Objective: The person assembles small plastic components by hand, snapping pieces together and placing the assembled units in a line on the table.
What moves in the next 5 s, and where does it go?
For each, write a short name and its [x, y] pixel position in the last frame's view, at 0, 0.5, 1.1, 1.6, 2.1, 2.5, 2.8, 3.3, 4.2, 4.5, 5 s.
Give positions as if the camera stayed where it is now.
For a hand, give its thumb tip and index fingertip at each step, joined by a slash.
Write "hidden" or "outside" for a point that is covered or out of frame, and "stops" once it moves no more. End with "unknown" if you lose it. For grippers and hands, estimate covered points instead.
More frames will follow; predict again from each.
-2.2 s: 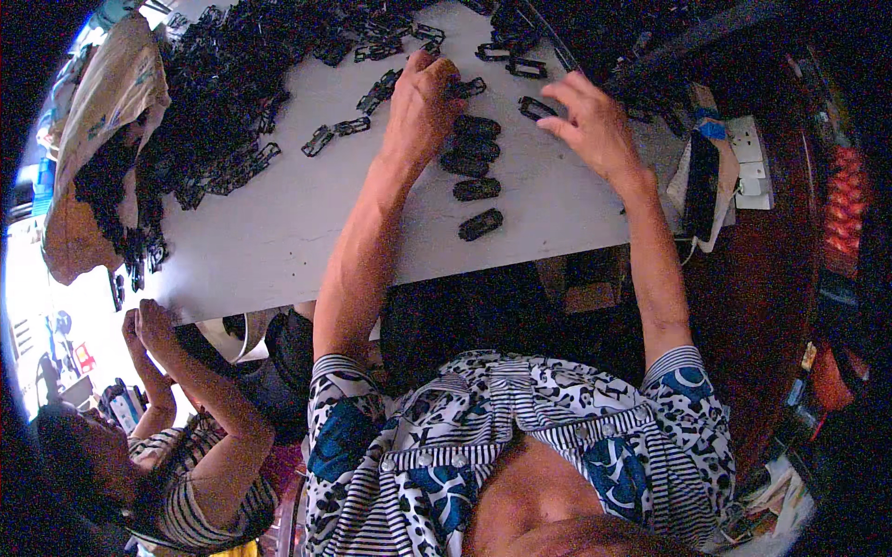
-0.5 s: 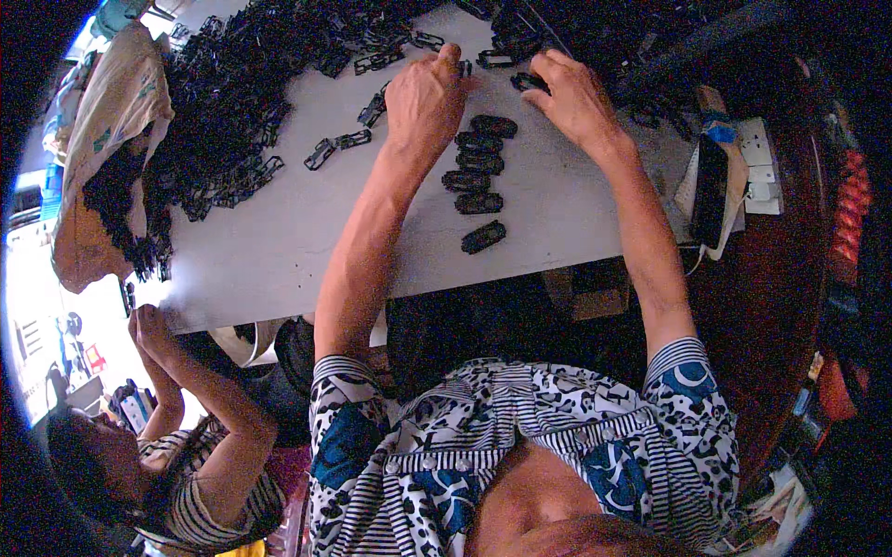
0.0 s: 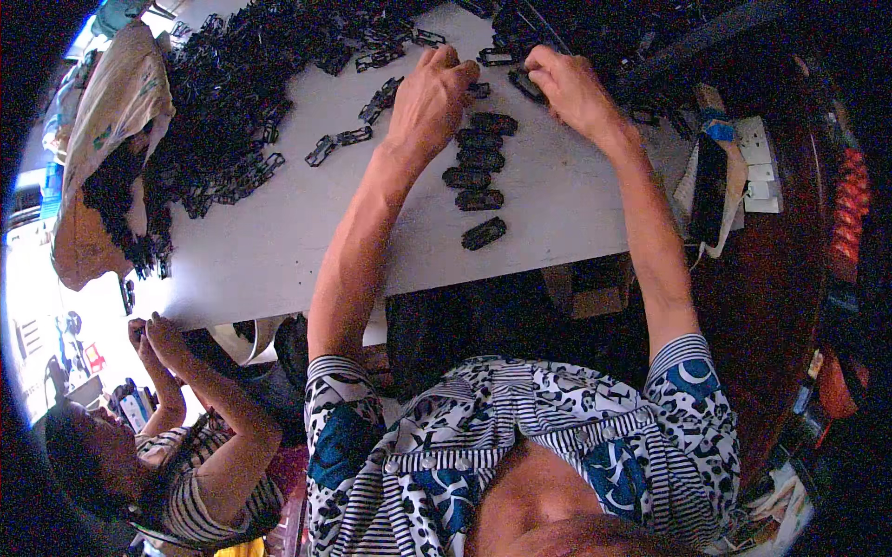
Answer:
black plastic buckle frame: [527, 86] [514, 86] [488, 98] [482, 102] [491, 109] stops
black plastic buckle frame: [498, 57] [498, 57] [498, 57] [498, 57] [495, 66] [519, 80] [523, 78] [523, 75] [518, 69] [517, 62] [504, 63]
black plastic buckle insert: [428, 38] [428, 38] [428, 38] [428, 38] [456, 59] [476, 74] [482, 71] [481, 71] [480, 67] [485, 76] [485, 62]
left hand: [461, 93]/[473, 74] [457, 99]/[461, 80] [476, 109]/[478, 86] [474, 108]/[478, 89] [429, 44]/[438, 26] [467, 77]/[473, 61] [471, 95]/[468, 75] [465, 89]/[469, 68] [463, 61]/[470, 54] [467, 73]/[474, 63] [471, 66]/[477, 51]
right hand: [528, 73]/[527, 62] [508, 91]/[517, 74] [510, 85]/[506, 86] [497, 101]/[495, 90] [505, 66]/[500, 54] [514, 76]/[504, 60] [528, 81]/[524, 63] [533, 85]/[530, 65] [524, 78]/[526, 58] [518, 69]/[518, 49] [507, 74]/[504, 51]

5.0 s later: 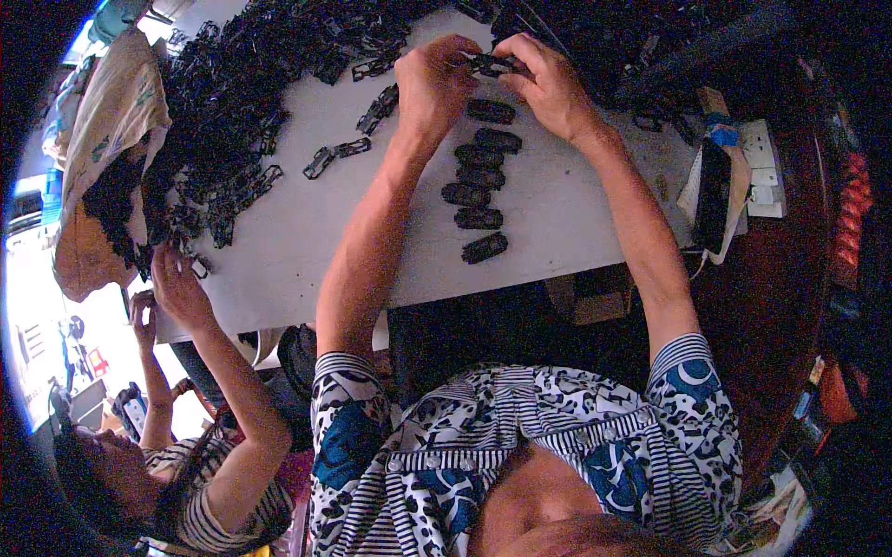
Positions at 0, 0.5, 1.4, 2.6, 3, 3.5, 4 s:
black assembled plastic buckle: [485, 248] [485, 248] [485, 248] [365, 225] [264, 217] [258, 259] [258, 259]
black assembled plastic buckle: [478, 219] [478, 219] [478, 219] [342, 205] hidden hidden hidden
black plastic buckle frame: [502, 64] [521, 68] [492, 84] [435, 119] hidden hidden hidden
black plastic buckle insert: [482, 64] [484, 89] [480, 84] hidden hidden hidden hidden
left hand: [468, 67]/[473, 53] [467, 71]/[470, 59] [474, 93]/[474, 72] [374, 235]/[383, 206] [272, 222]/[268, 200] [383, 148]/[372, 109] [414, 154]/[410, 125]
right hand: [505, 75]/[501, 52] [522, 80]/[517, 55] [507, 86]/[505, 68] [412, 197]/[373, 168] [296, 207]/[262, 176] [378, 54]/[367, 28] [441, 99]/[412, 80]

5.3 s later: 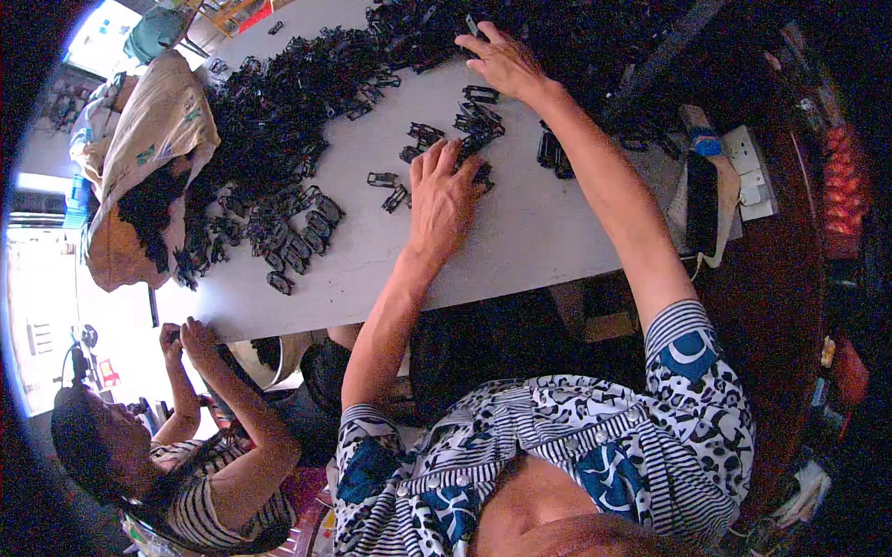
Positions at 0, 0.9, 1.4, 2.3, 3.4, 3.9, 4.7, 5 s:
black plastic buckle insert: hidden [494, 265] hidden hidden [471, 229] [468, 227] [474, 217] [477, 226]
black plastic buckle frame: hidden hidden hidden hidden hidden [537, 216] [513, 201] [508, 211]
left hand: [480, 185]/[480, 152] [426, 178]/[429, 164] [410, 187]/[415, 170] [403, 288]/[407, 278] [463, 243]/[463, 219] [454, 244]/[470, 217] [457, 223]/[489, 204] [466, 239]/[474, 220]
right hand: [471, 61]/[460, 35] [501, 168]/[494, 150] [498, 330]/[475, 318] [492, 348]/[482, 343] [590, 164]/[580, 147] [538, 210]/[532, 199] [523, 213]/[516, 187] [512, 220]/[513, 198]

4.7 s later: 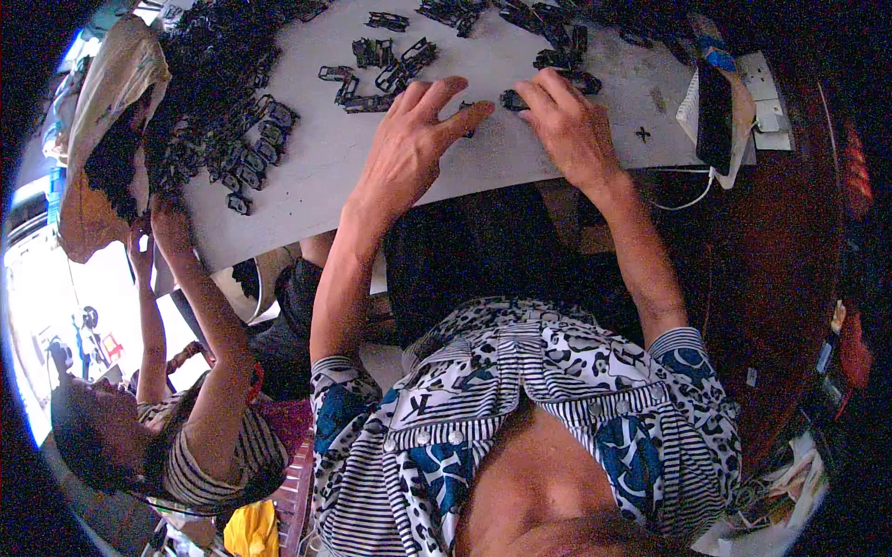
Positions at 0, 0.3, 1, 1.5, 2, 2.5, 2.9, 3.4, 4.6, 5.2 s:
black plastic buckle frame: [516, 100] [508, 112] [453, 131] [463, 137] stops
black plastic buckle insert: hidden hidden hidden hidden [391, 46] [464, 81] [462, 88] [463, 90] [452, 88] [452, 88]
black plastic buckle frame: hidden hidden hidden hidden hidden hidden [579, 81] [567, 63] [576, 66] [546, 80]
left hand: [446, 127]/[485, 104] [457, 145]/[466, 123] [459, 150]/[459, 116] [388, 110]/[381, 82] [406, 79]/[394, 53] [450, 92]/[451, 73] [438, 106]/[443, 77] [437, 105]/[438, 78] [561, 81]/[559, 61] [557, 102]/[554, 87]
right hand: [526, 116]/[519, 85] [514, 123]/[516, 98] [496, 133]/[485, 120] [431, 81]/[407, 60] [433, 49]/[425, 36] [564, 101]/[565, 75] [589, 93]/[594, 84] [567, 78]/[565, 50] [564, 93]/[588, 82] [554, 87]/[568, 68]

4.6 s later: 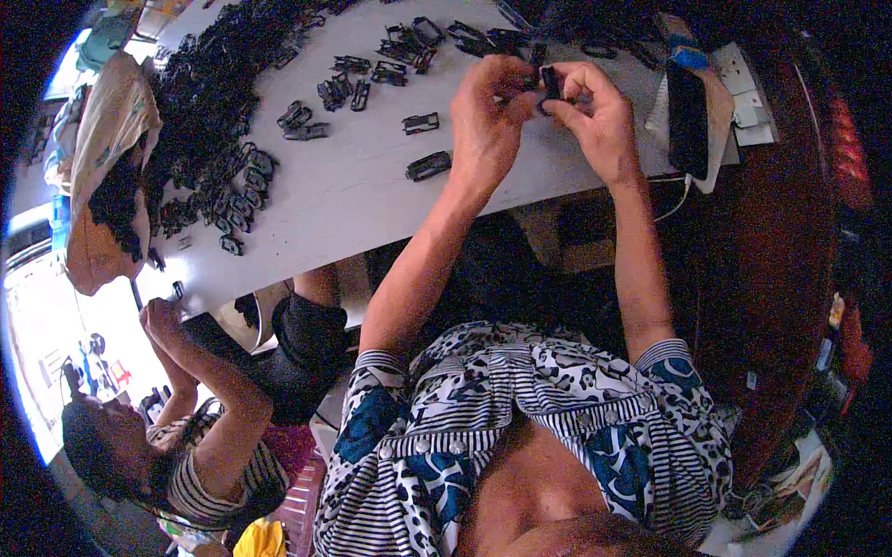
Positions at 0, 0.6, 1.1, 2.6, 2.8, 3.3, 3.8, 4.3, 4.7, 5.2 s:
black plastic buckle frame: [549, 84] [520, 102] [447, 105] [433, 154] stops
black plastic buckle frame: hidden hidden hidden [534, 78] [519, 81] [481, 93] [478, 93] [477, 101] [481, 99] [464, 94]
black plastic buckle insert: hidden hidden hidden [387, 100] [395, 90] [376, 99] [386, 101] [395, 103] [407, 103] [422, 103]
left hand: [537, 99]/[534, 79] [535, 120]/[530, 106] [408, 136]/[405, 106] [405, 101]/[409, 76] [418, 86]/[423, 67] [400, 107]/[393, 76] [417, 114]/[426, 95] [411, 109]/[419, 86] [389, 114]/[385, 90] [417, 107]/[412, 83]
right hand: [542, 109]/[564, 97] [530, 106]/[543, 85] [470, 111]/[461, 85] [546, 84]/[542, 63] [529, 82]/[530, 65] [491, 101]/[493, 89] [485, 108]/[477, 78] [485, 112]/[475, 84] [487, 112]/[477, 81] [474, 106]/[462, 79]

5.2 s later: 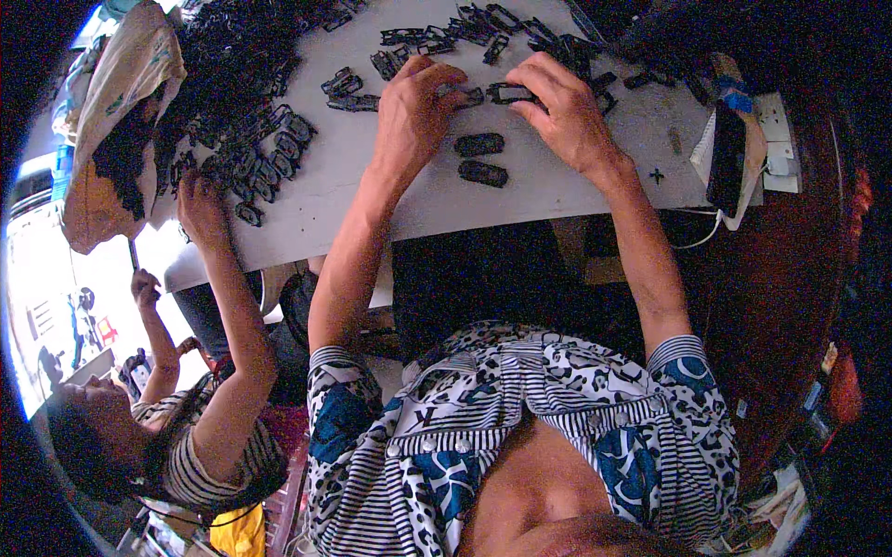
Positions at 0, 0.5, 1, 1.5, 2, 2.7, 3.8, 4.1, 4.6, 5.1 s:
black plastic buckle frame: [510, 93] [474, 99] [471, 104] [476, 128] stops
black plastic buckle frame: [602, 102] [602, 102] [602, 102] [599, 112] [573, 102] [524, 87] [495, 88] [488, 90] [495, 111] [496, 116]
black plastic buckle insert: [495, 49] [495, 49] [495, 49] [495, 49] [501, 61] hidden [478, 89] hidden hidden hidden
black plastic buckle insert: [354, 102] [354, 102] [354, 102] [354, 102] [354, 102] [354, 102] [354, 102] [354, 102] [397, 92] [441, 84]
left hand: [459, 98]/[458, 74] [461, 119]/[454, 91] [464, 121]/[458, 94] [457, 113]/[462, 88] [480, 64]/[487, 49] [492, 74]/[499, 59] [474, 103]/[474, 79] [478, 106]/[474, 79] [381, 104]/[396, 82] [421, 84]/[447, 70]
right hand: [516, 107]/[510, 79] [490, 108]/[478, 82] [492, 109]/[482, 90] [598, 122]/[590, 95] [568, 118]/[571, 97] [532, 69]/[510, 65] [506, 94]/[503, 69] [509, 97]/[500, 77] [515, 119]/[505, 101] [606, 100]/[603, 77]

